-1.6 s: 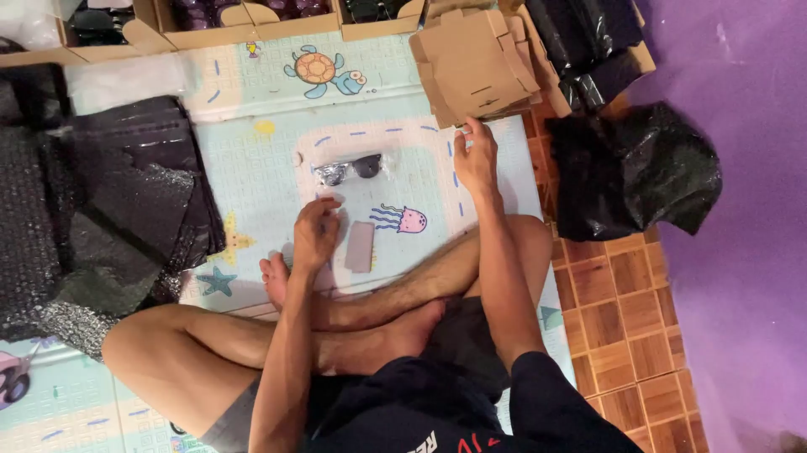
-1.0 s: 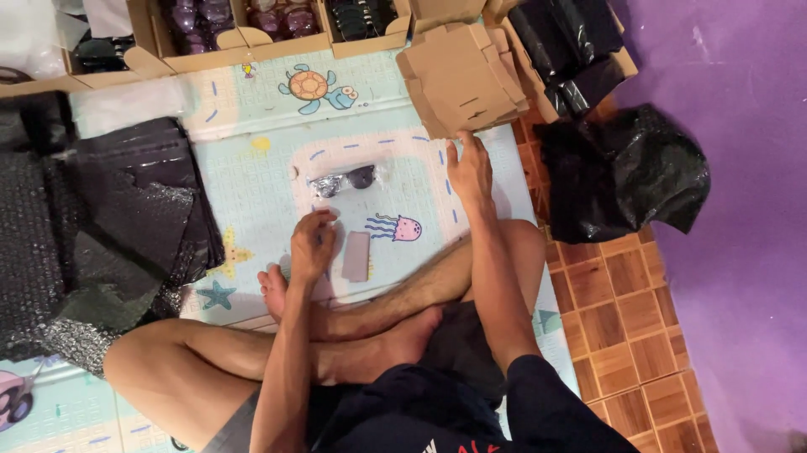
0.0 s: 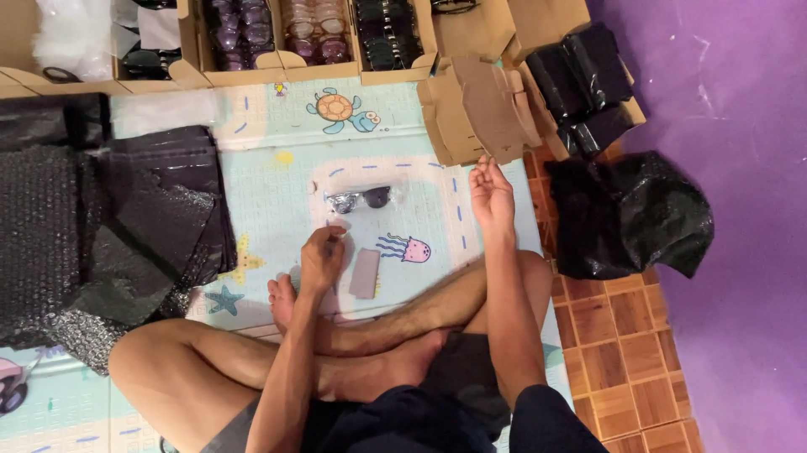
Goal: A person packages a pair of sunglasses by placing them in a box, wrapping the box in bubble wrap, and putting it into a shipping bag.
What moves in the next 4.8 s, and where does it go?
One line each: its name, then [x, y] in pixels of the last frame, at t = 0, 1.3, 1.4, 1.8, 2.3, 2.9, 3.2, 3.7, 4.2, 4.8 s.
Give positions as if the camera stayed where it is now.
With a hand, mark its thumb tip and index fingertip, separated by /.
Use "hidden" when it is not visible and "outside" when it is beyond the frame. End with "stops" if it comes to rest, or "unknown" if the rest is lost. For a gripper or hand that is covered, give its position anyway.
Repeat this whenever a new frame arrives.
brown cardboard box: [489, 108] [368, 238] [369, 238] [370, 248] [370, 256] [383, 263] [380, 267] [380, 283] [376, 288] [335, 193]
left hand: [339, 243]/[343, 233] [324, 221]/[325, 211] [324, 223]/[324, 211] [329, 227]/[319, 213] [319, 220]/[325, 226] [347, 245]/[343, 232] [346, 247]/[341, 238] [360, 259]/[366, 246] [360, 264]/[366, 253] [301, 215]/[307, 208]
right hand: [490, 163]/[490, 159] [395, 197]/[392, 193] [394, 202]/[393, 197] [394, 208]/[396, 195] [399, 206]/[398, 213] [396, 221]/[390, 209] [395, 228]/[390, 217] [380, 252]/[380, 239] [378, 252]/[377, 245] [415, 189]/[400, 191]

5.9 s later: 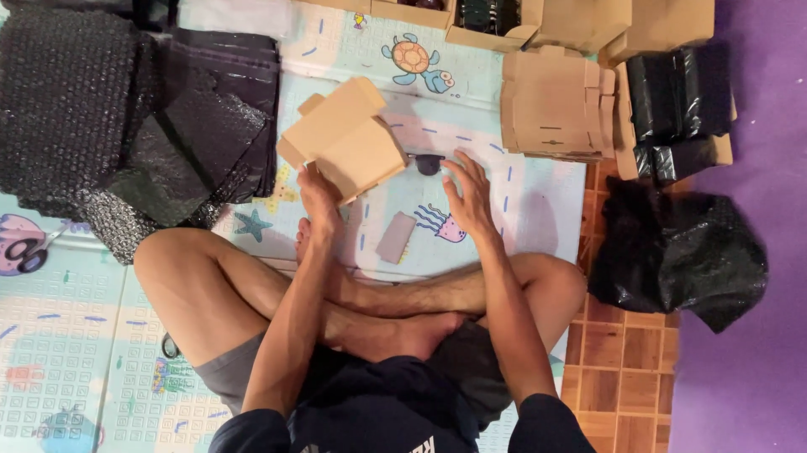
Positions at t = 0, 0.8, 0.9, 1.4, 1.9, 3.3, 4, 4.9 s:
brown cardboard box: [344, 141] [328, 136] [332, 136] [387, 164] [397, 171] [393, 175] [399, 170] [400, 168]
sunglasses in clear sleeve: [421, 164] [417, 153] [425, 149] [500, 132] [408, 187] [394, 194] [395, 185] [401, 175]
left hand: [298, 157]/[318, 163] [290, 164]/[308, 175] [293, 166]/[308, 176] [340, 167]/[360, 188] [364, 172]/[366, 173] [379, 213]/[372, 177] [379, 210]/[367, 167] [381, 205]/[362, 164]
right hand: [446, 177]/[441, 162] [427, 187]/[435, 174] [438, 178]/[445, 166] [518, 162]/[529, 151] [427, 188]/[424, 172] [417, 214]/[417, 180] [423, 215]/[430, 177] [421, 206]/[441, 176]

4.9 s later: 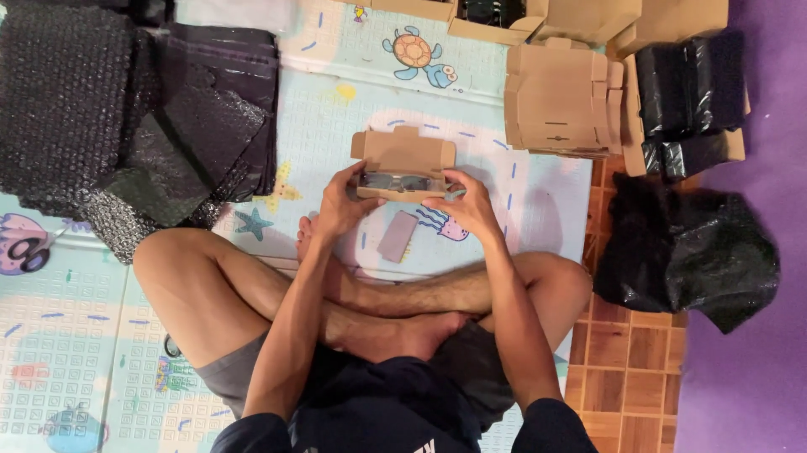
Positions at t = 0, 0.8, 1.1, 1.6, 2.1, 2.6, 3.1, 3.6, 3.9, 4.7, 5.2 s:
brown cardboard box: [402, 167] [404, 161] [407, 154] [406, 158] [407, 167] [408, 168] [405, 191] stops
left hand: [384, 205]/[364, 163] [387, 202]/[371, 159] [390, 197]/[344, 146] [393, 197]/[347, 138] [392, 196]/[362, 157] [390, 193]/[356, 168] [394, 202]/[380, 165] [396, 194]/[396, 180] [395, 190]/[399, 184] [400, 218]/[397, 181] [391, 205]/[396, 187]
right hand: [424, 206]/[444, 175] [426, 202]/[446, 167] [430, 201]/[454, 166] [427, 190]/[464, 140] [429, 190]/[453, 158] [430, 189]/[453, 151] [416, 191]/[427, 179] [412, 195]/[411, 179] [416, 191]/[409, 180] [421, 203]/[414, 176] [418, 205]/[412, 187]

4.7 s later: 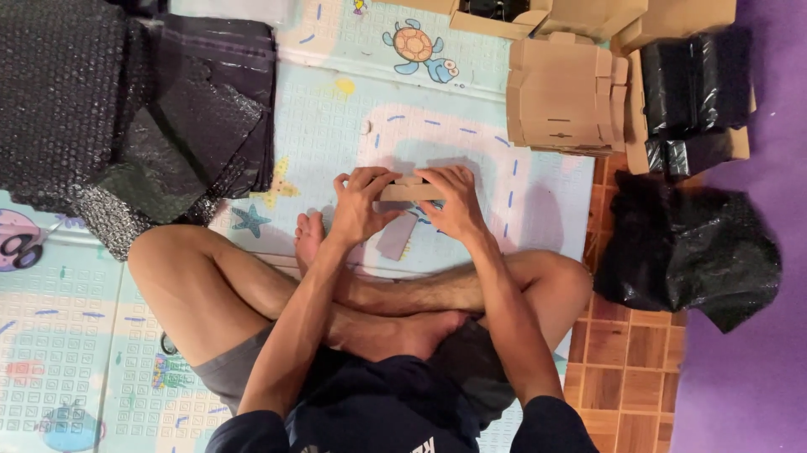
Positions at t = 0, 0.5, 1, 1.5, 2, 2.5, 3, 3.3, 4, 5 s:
brown cardboard box: [407, 190] [406, 192] [408, 184] [406, 181] [408, 183] [400, 164] [402, 159] [409, 160] [406, 169] [402, 172]
left hand: [401, 215]/[399, 177] [392, 201]/[397, 183] [393, 197]/[383, 165] [373, 200]/[383, 181] [385, 182]/[362, 183] [371, 169]/[353, 168] [365, 174]/[343, 164] [370, 172]/[345, 160] [373, 170]/[362, 162] [374, 180]/[358, 167]
right hand: [422, 200]/[415, 172] [419, 201]/[413, 183] [417, 198]/[420, 172] [416, 204]/[421, 192] [435, 181]/[447, 192] [429, 181]/[446, 183] [429, 182]/[444, 166] [440, 178]/[457, 173] [436, 173]/[441, 176] [431, 183]/[444, 184]

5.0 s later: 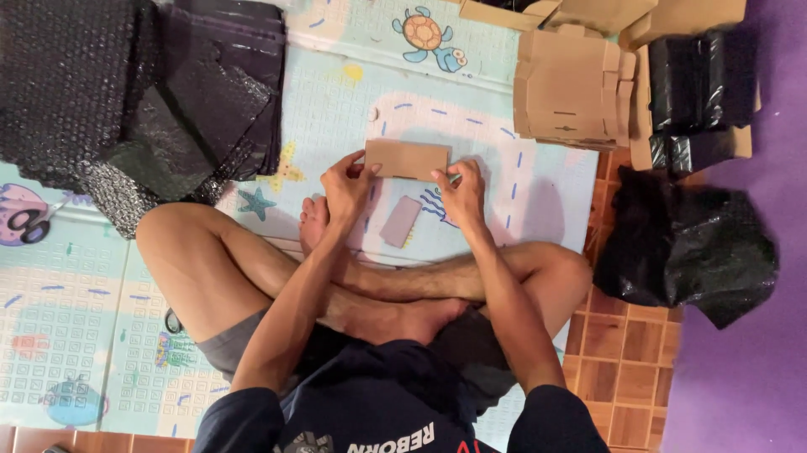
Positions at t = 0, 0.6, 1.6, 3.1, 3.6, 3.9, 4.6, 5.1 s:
brown cardboard box: [407, 160] [413, 161] [416, 162] [419, 150] [418, 148] [419, 148] [428, 140] [495, 114]
black bubble wrap sheet: [193, 123] [193, 123] [193, 123] [173, 131] [196, 128] [208, 116] [268, 96] [423, 143]
left hand: [378, 167]/[364, 153] [385, 164]/[365, 147] [375, 164]/[372, 150] [220, 170]/[192, 149] [256, 181]/[240, 158] [247, 167]/[228, 149] [250, 143]/[234, 97] [385, 159]/[380, 115]
right hand: [435, 172]/[449, 173] [440, 167]/[450, 172] [446, 163]/[454, 165] [426, 183]/[456, 152] [426, 181]/[456, 151] [428, 180]/[457, 151] [435, 171]/[464, 149] [506, 140]/[499, 147]

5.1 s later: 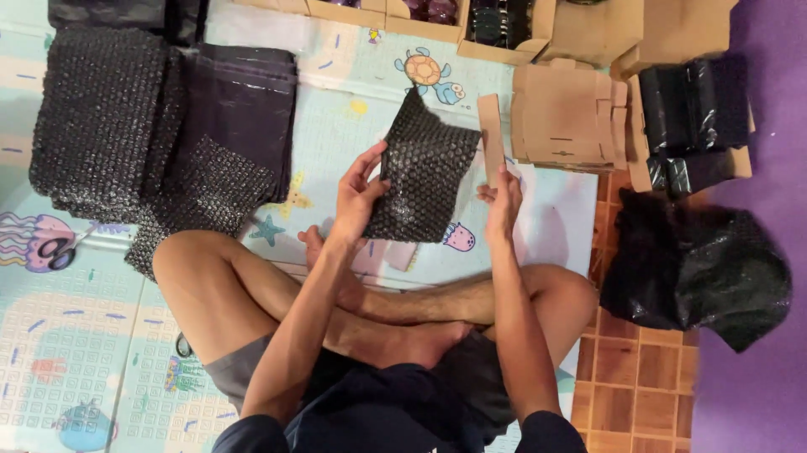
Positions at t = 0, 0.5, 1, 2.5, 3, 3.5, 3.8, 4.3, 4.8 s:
brown cardboard box: [492, 141] [507, 136] [451, 153] [450, 178] [452, 177] [450, 184] stops
black bubble wrap sheet: [422, 170] [435, 210] [447, 217] [447, 217] [447, 217] [445, 218] [446, 219] [446, 225] [449, 231]
left hand: [387, 185]/[381, 144] [404, 215]/[402, 188] [403, 248]/[422, 205] [430, 189]/[411, 162] [432, 182]/[413, 159] [429, 188]/[411, 151] [430, 189]/[407, 148] [428, 199]/[408, 143] [430, 198]/[428, 167]
right hand: [503, 165]/[497, 172] [513, 163]/[517, 166] [465, 170]/[480, 164] [477, 171]/[490, 159] [479, 171]/[491, 156] [475, 181]/[478, 160] [477, 180]/[483, 165] [472, 188]/[474, 169] [470, 181]/[475, 168]

